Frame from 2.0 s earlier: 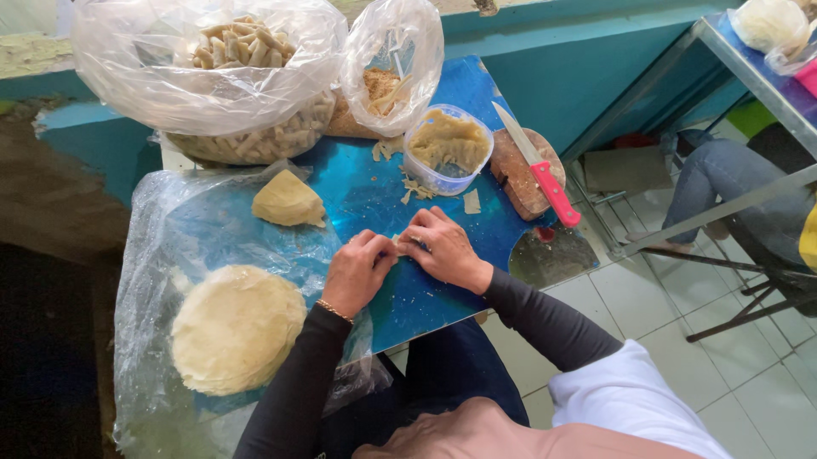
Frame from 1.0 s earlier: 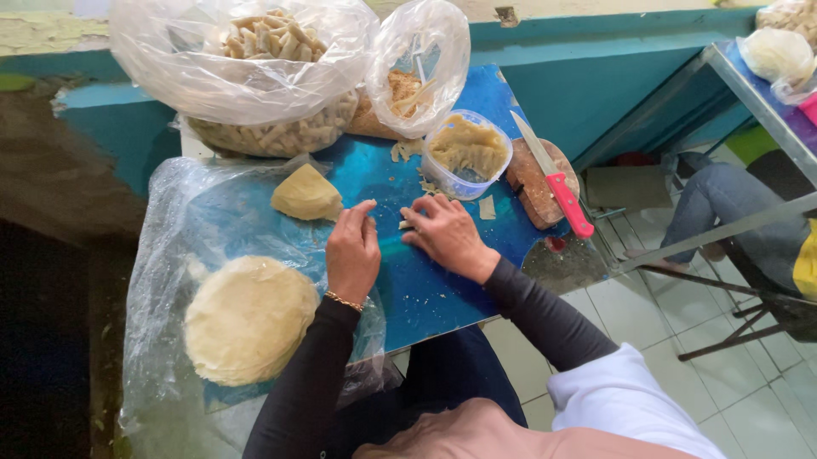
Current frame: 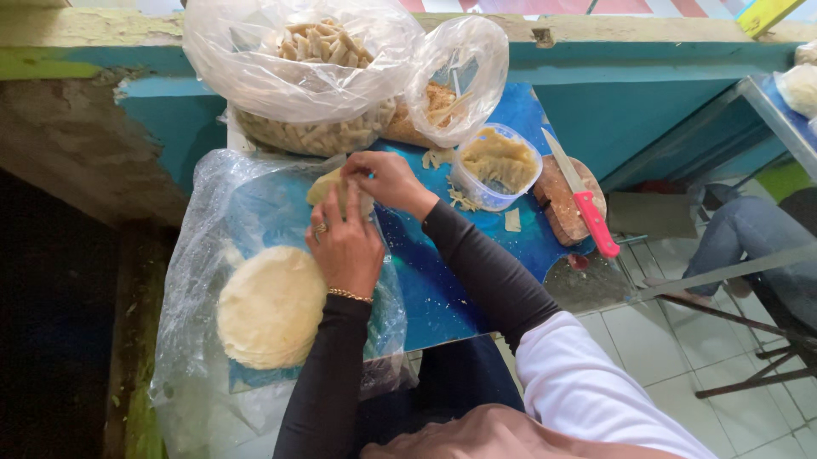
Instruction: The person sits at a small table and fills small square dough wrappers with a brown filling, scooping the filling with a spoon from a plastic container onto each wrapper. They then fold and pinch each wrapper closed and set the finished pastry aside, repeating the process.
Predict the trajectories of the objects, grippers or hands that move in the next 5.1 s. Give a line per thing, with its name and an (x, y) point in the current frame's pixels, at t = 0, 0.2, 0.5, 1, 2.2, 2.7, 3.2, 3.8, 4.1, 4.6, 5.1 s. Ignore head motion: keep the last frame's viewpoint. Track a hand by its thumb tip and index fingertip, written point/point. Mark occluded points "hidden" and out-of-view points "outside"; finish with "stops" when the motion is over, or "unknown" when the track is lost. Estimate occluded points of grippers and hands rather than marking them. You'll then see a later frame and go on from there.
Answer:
small plastic spoon: (448, 108) (448, 108) (448, 108) (448, 108) (448, 108) (448, 108) (448, 108) (448, 108) (448, 108) (449, 101) (482, 138)
small dough wrapper: (345, 180) (366, 158) (432, 225) (456, 267) (452, 266) stops
left hand: (361, 222)/(347, 186) (361, 219)/(343, 188) (383, 223)/(377, 203) (438, 273)/(439, 268) (433, 270)/(435, 264) (433, 271)/(434, 266) (431, 270)/(432, 266) (429, 268)/(428, 265) (428, 270)/(431, 264) (446, 295)/(452, 279) (422, 248)/(426, 239)
right hand: (348, 178)/(346, 172) (381, 155)/(378, 154) (451, 232)/(450, 228) (502, 231)/(503, 210) (483, 253)/(466, 243) (477, 251)/(454, 241) (482, 253)/(460, 249) (483, 262)/(447, 252) (483, 139)/(480, 124) (445, 99)/(448, 109) (502, 132)/(497, 137)

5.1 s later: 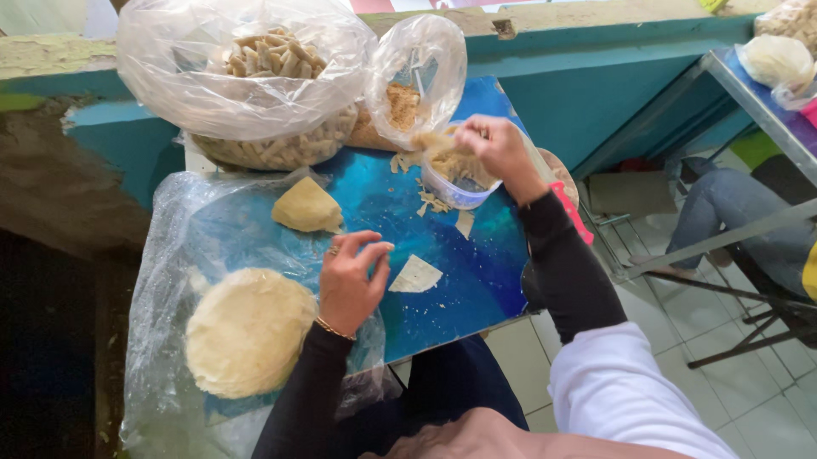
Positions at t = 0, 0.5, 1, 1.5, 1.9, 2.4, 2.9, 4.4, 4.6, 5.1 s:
small plastic spoon: (442, 140) (440, 263) (437, 256) (445, 108) (407, 110) stops
small dough wrapper: (415, 275) (431, 278) (427, 272) (419, 270) (419, 270) (421, 276) (423, 275) (420, 266) stops
left hand: (388, 260)/(390, 250) (419, 301)/(432, 277) (415, 294)/(420, 271) (398, 285)/(393, 273) (394, 282)/(391, 279) (406, 288)/(403, 281) (413, 296)/(413, 284) (414, 276)/(409, 273) (411, 269)/(407, 269) (419, 272)/(414, 268)
right hand: (461, 133)/(457, 137) (454, 253)/(458, 249) (454, 244)/(457, 240) (475, 103)/(468, 106) (419, 103)/(414, 98) (439, 278)/(446, 272) (440, 281)/(440, 270) (420, 269)/(424, 262) (424, 276)/(426, 270) (423, 265)/(430, 258)

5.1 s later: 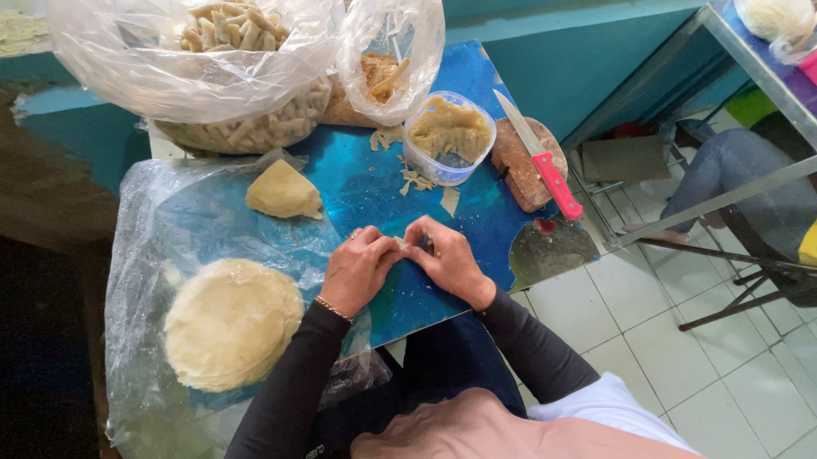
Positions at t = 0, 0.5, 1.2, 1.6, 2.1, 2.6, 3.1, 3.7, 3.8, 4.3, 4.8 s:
small dough wrapper: (401, 245) (399, 243) (384, 233) (356, 164) hidden hidden hidden hidden hidden hidden hidden
small dough wrapper: hidden hidden hidden hidden hidden hidden (277, 178) (401, 249) (407, 254) (422, 255) (414, 254)
left hand: (400, 255)/(394, 251) (394, 252)/(391, 247) (367, 231)/(371, 215) (338, 225)/(338, 207) (350, 236)/(346, 226) (298, 222)/(294, 218) (295, 229)/(277, 190) (342, 229)/(338, 206) (380, 253)/(381, 236) (403, 278)/(402, 271) (397, 279)/(394, 275)
right hand: (403, 248)/(411, 240) (403, 249)/(406, 241) (395, 256)/(391, 227) (359, 168)/(356, 156) (265, 207)/(256, 186) (276, 191)/(272, 187) (289, 174)/(288, 169) (425, 259)/(419, 253) (429, 275)/(414, 260) (441, 176)/(463, 143) (425, 194)/(437, 167)

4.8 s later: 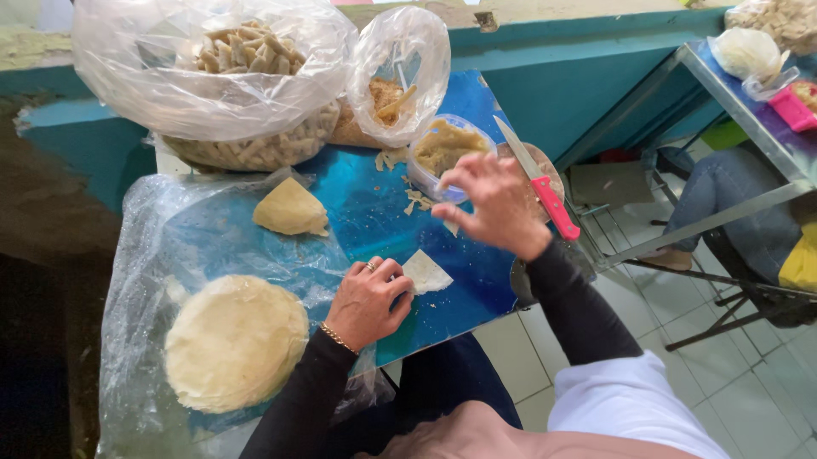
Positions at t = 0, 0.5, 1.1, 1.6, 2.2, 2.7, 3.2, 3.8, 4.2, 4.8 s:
small plastic spoon: (397, 105) (397, 105) (397, 105) (397, 101) (420, 107) (443, 264) (441, 264) (442, 263) (447, 191) (405, 92)
left hand: (408, 298)/(406, 294) (410, 298)/(409, 293) (406, 299)/(402, 294) (404, 296)/(400, 291) (394, 275)/(395, 266) (418, 289)/(428, 268) (424, 296)/(438, 275) (422, 292)/(430, 274) (404, 276)/(401, 267) (395, 284)/(387, 277)
right hand: (437, 215)/(448, 190) (454, 255)/(434, 236) (477, 205)/(471, 192) (395, 98)/(402, 91) (440, 97)/(437, 104) (470, 260)/(468, 257) (467, 259)/(468, 256) (465, 256)/(468, 252) (481, 183)/(472, 187) (418, 153)/(412, 144)

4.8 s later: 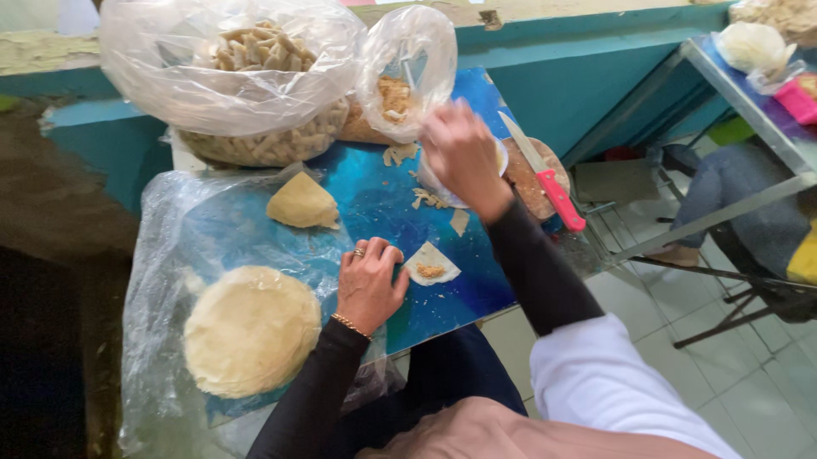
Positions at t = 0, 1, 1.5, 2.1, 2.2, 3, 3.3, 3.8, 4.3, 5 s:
small dough wrapper: (430, 265) (429, 265) (435, 262) (432, 258) (432, 254) (429, 250) (431, 251) (435, 252) (424, 246) (346, 48)
left hand: (405, 272)/(398, 265) (416, 270)/(407, 260) (436, 271)/(430, 265) (433, 272)/(436, 267) (434, 267)/(436, 263) (433, 259)/(429, 256) (431, 251)/(428, 251) (432, 250)/(431, 247) (422, 238)/(423, 231) (375, 222)/(374, 212)
right hand: (427, 144)/(422, 135) (450, 272)/(456, 256) (450, 281)/(449, 265) (451, 277)/(448, 266) (447, 267)/(450, 262) (442, 253)/(444, 249) (441, 265)/(446, 254) (442, 259)/(446, 240) (437, 262)/(437, 238) (327, 48)/(328, 37)

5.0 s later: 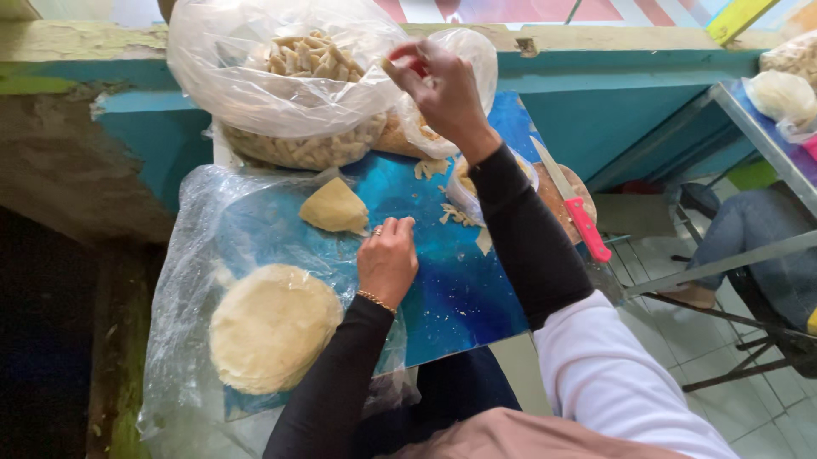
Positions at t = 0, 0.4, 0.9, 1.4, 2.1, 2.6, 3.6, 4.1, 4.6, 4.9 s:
small dough wrapper: (396, 64) (309, 31) (297, 46) stops
small dough wrapper: hidden hidden hidden (344, 173) (454, 276) (454, 275) (448, 274) (452, 275) (451, 276) (446, 274)
left hand: (409, 234)/(410, 224) (411, 238)/(411, 232) (406, 243)/(404, 241) (353, 226)/(342, 209) (435, 280)/(433, 271) (432, 282)/(431, 272) (432, 281)/(428, 271) (432, 282)/(430, 273) (430, 283)/(428, 273) (425, 280)/(422, 272)
right hand: (390, 64)/(392, 55) (315, 50)/(303, 18) (331, 210)/(335, 202) (357, 163)/(353, 167) (480, 262)/(480, 240) (526, 217)/(521, 199) (474, 270)/(454, 262) (478, 253)/(457, 242) (502, 226)/(510, 202) (497, 214)/(501, 193)

